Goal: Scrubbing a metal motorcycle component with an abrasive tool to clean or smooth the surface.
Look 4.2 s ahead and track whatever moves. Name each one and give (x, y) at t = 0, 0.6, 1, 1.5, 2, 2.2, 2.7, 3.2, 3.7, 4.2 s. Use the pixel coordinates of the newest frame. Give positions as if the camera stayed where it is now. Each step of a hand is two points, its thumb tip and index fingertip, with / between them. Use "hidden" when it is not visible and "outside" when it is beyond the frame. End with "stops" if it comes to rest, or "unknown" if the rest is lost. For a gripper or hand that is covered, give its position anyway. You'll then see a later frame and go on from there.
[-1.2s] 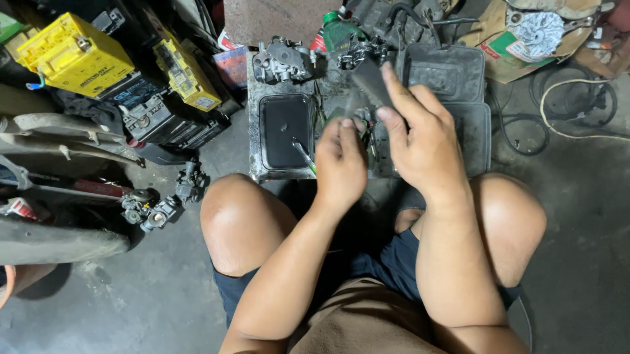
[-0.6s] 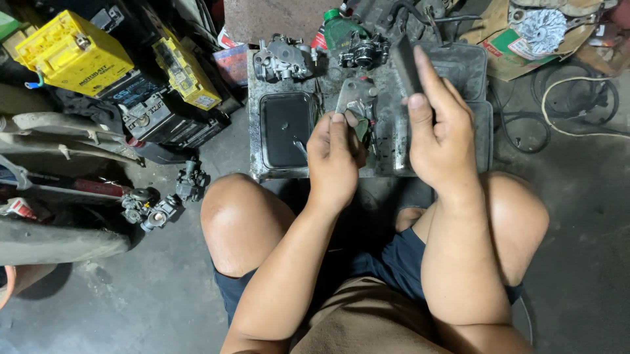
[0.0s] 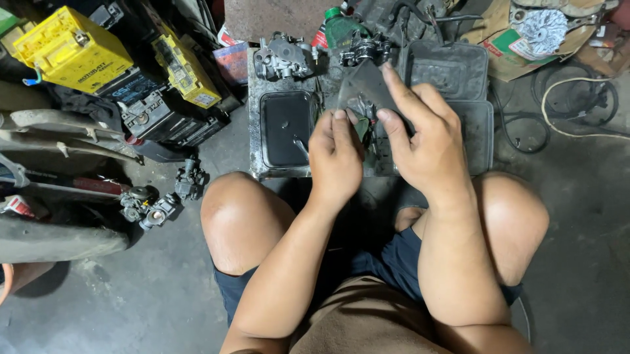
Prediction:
dark-handled wire brush: (376, 88) (421, 66) (435, 74) (443, 77) (370, 81) (367, 76) (361, 82) (360, 82) (362, 79) (365, 76)
flat gray metal plate: (354, 101) (365, 100) (373, 98) (393, 102) (359, 106) (361, 108) (353, 105) (351, 104) (356, 106) (363, 109)
left hand: (340, 114)/(357, 125) (345, 118)/(362, 129) (354, 115)/(377, 116) (375, 122)/(391, 140) (352, 119)/(365, 138) (357, 121)/(364, 141) (350, 120)/(361, 137) (346, 120)/(358, 136) (351, 121)/(360, 141) (360, 123)/(368, 142)
right hand: (384, 114)/(385, 68) (420, 93)/(433, 45) (406, 107)/(428, 63) (421, 88)/(426, 85) (380, 119)/(377, 71) (374, 114)/(375, 66) (370, 123)/(369, 74) (370, 122)/(368, 74) (370, 120)/(372, 71) (375, 120)/(374, 68)

